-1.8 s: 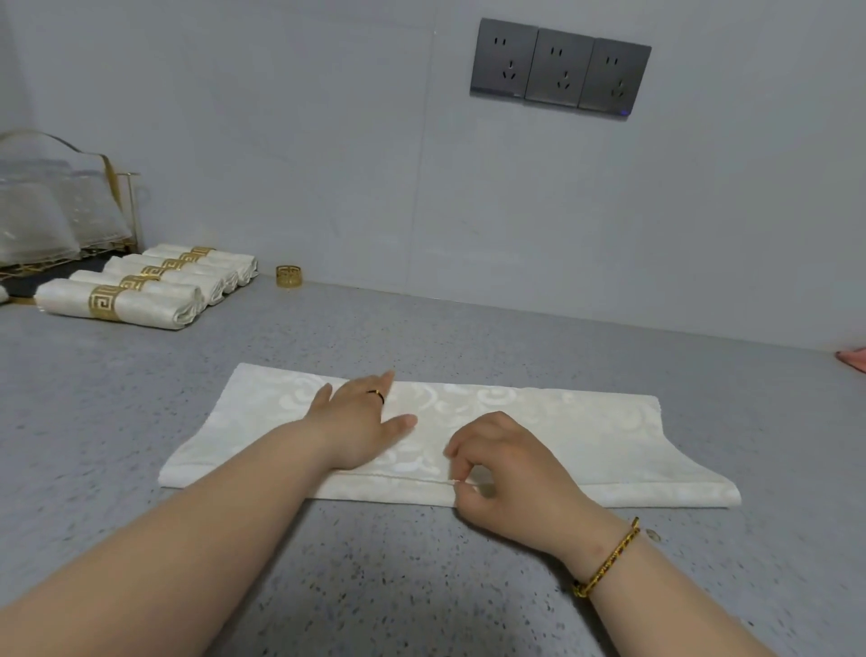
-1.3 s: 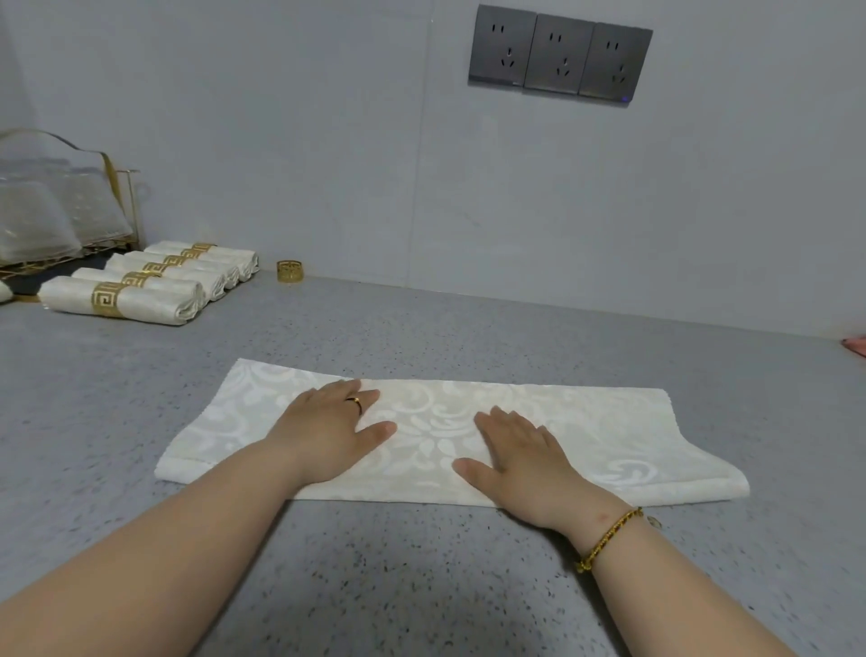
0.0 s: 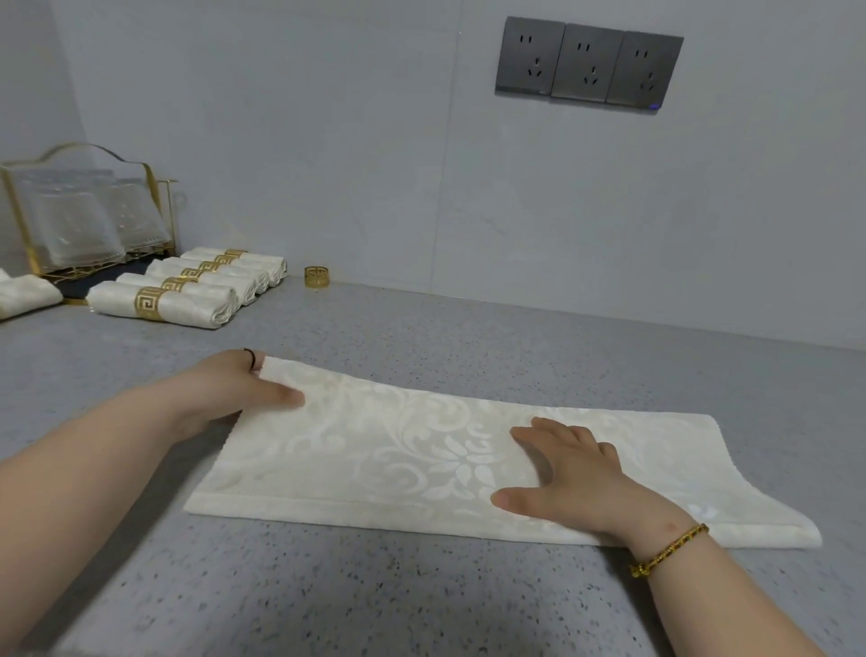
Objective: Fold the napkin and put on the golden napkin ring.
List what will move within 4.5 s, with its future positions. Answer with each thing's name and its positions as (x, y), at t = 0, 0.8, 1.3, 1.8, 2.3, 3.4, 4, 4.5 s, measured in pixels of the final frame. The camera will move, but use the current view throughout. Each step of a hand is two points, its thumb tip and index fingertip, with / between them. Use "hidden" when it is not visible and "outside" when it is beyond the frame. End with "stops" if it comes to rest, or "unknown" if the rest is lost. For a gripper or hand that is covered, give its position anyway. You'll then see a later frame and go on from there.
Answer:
white patterned cloth napkin: (487, 466) (372, 470) (448, 475) (508, 492) (569, 486) (465, 440) (457, 433) (465, 434)
right hand: (486, 486)/(500, 415) (374, 504)/(404, 429) (508, 308)/(489, 339) (567, 422)/(575, 421) (660, 464)/(673, 468) (562, 430)/(537, 416) (537, 441)/(534, 424) (533, 439)/(536, 457)

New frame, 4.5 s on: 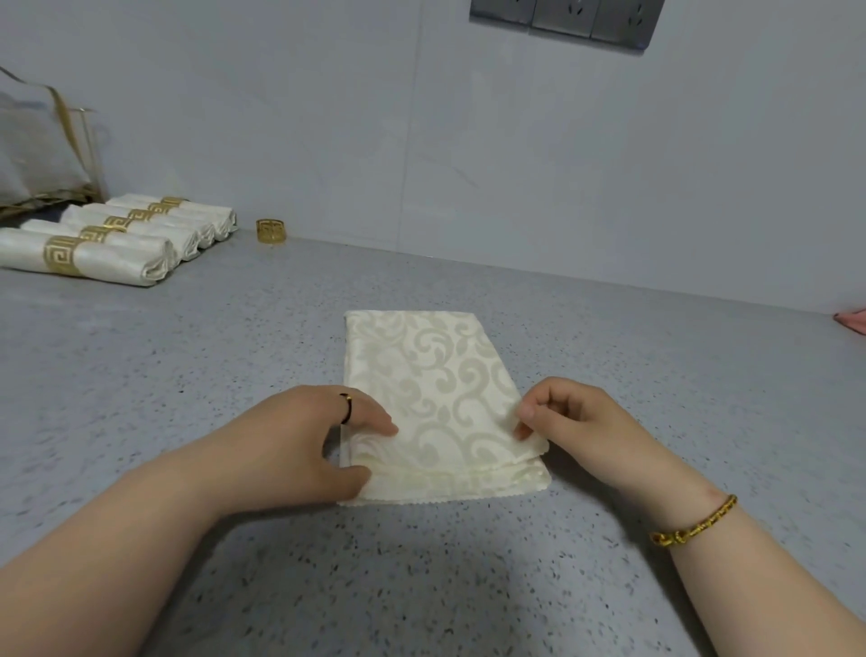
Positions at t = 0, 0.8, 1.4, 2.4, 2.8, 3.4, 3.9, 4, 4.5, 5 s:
white patterned cloth napkin: (433, 400) (433, 410) (432, 389) (428, 383) (430, 386) (434, 377) (432, 380) (428, 379) (431, 376) (440, 381)
left hand: (377, 488)/(408, 441) (376, 547)/(410, 460) (358, 440)/(324, 447) (364, 404)/(355, 372) (367, 431)/(375, 427) (364, 399)/(362, 405) (351, 364)/(362, 363) (351, 365)/(358, 363) (373, 420)/(398, 364) (364, 380)/(376, 362)
right hand: (506, 404)/(509, 423) (507, 499)/(509, 455) (496, 453)/(496, 435) (498, 406)/(515, 386) (499, 424)/(488, 415) (508, 406)/(514, 420) (499, 388)/(499, 403) (491, 387)/(499, 405) (493, 382)/(489, 367) (505, 400)/(505, 405)

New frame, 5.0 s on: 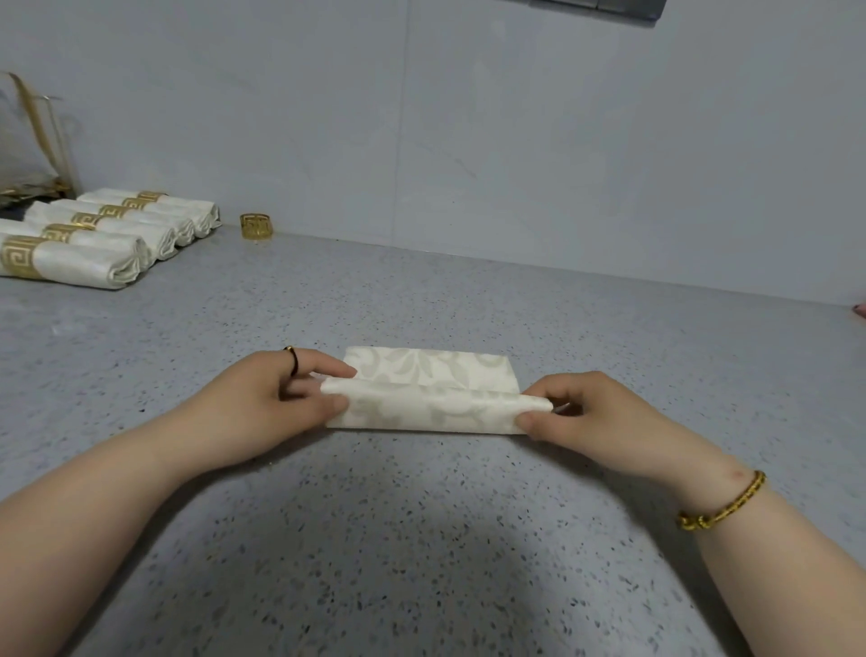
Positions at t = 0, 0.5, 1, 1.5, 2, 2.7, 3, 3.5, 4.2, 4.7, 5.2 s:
white patterned cloth napkin: (433, 394) (430, 393) (436, 386) (425, 408) (422, 413) (429, 419) (426, 412) (401, 414) (122, 352) (108, 349) (100, 348)
left hand: (348, 394)/(361, 375) (389, 384)/(368, 326) (369, 411)/(384, 348) (353, 361)/(355, 362) (351, 379)/(382, 360) (434, 450)/(428, 413) (494, 431)/(474, 387) (477, 406)/(473, 394) (220, 319)/(217, 314) (204, 309)/(189, 314) (201, 312)/(178, 309)
right hand: (507, 415)/(507, 421) (500, 383)/(518, 360) (505, 407)/(495, 379) (496, 382)/(506, 382) (469, 422)/(471, 411) (485, 408)/(470, 407) (485, 408)/(474, 407) (483, 395)/(491, 387) (324, 291)/(325, 286) (261, 232)/(256, 209) (261, 230)/(261, 238)

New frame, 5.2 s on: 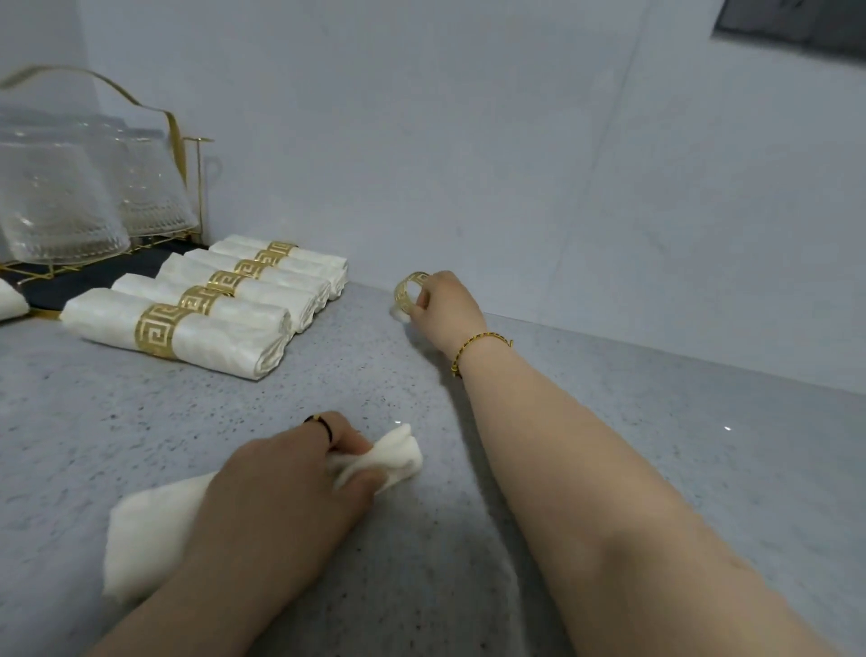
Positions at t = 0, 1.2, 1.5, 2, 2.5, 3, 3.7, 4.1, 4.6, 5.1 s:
white patterned cloth napkin: (264, 504) outside outside outside outside outside outside outside outside outside
golden napkin ring: (413, 294) outside outside outside outside outside outside outside outside outside
left hand: (385, 442)/(368, 446) outside outside outside/(805, 650) outside/(753, 615) outside/(753, 621) outside/(689, 587) outside outside outside/(751, 580)
right hand: (416, 303)/(421, 316) outside outside outside outside outside outside/(783, 571) outside/(767, 594) outside/(753, 637) outside/(740, 628)

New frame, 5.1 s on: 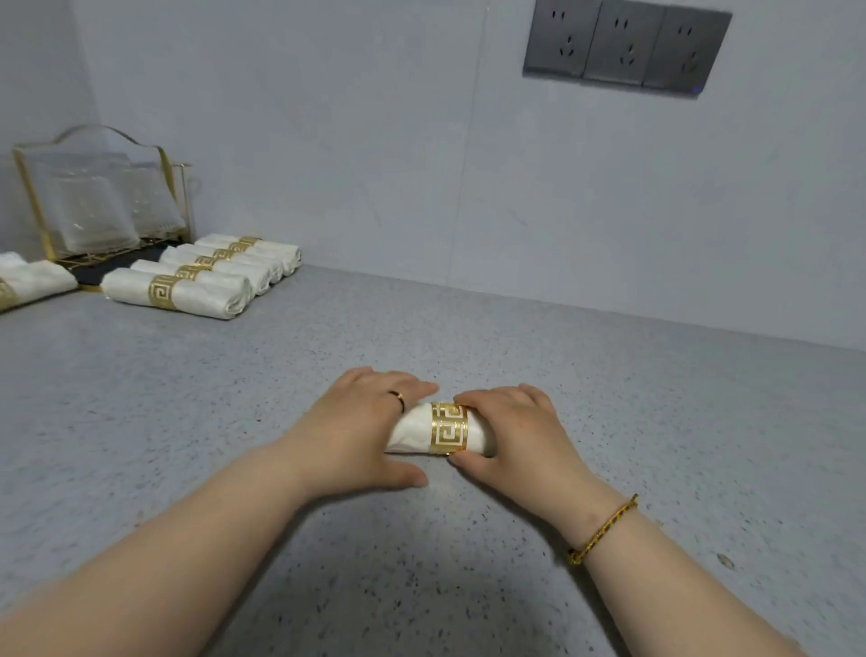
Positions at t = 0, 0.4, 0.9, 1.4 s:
white patterned cloth napkin: (441, 428) (288, 405) (93, 336) (147, 310)
golden napkin ring: (449, 428) (288, 405) (82, 333) (139, 307)
left hand: (438, 467)/(447, 367) (306, 412)/(322, 352) (87, 336)/(101, 298) (126, 303)/(150, 270)
right hand: (440, 442)/(439, 387) (318, 375)/(326, 323) (266, 352)/(270, 340) (267, 353)/(269, 339)

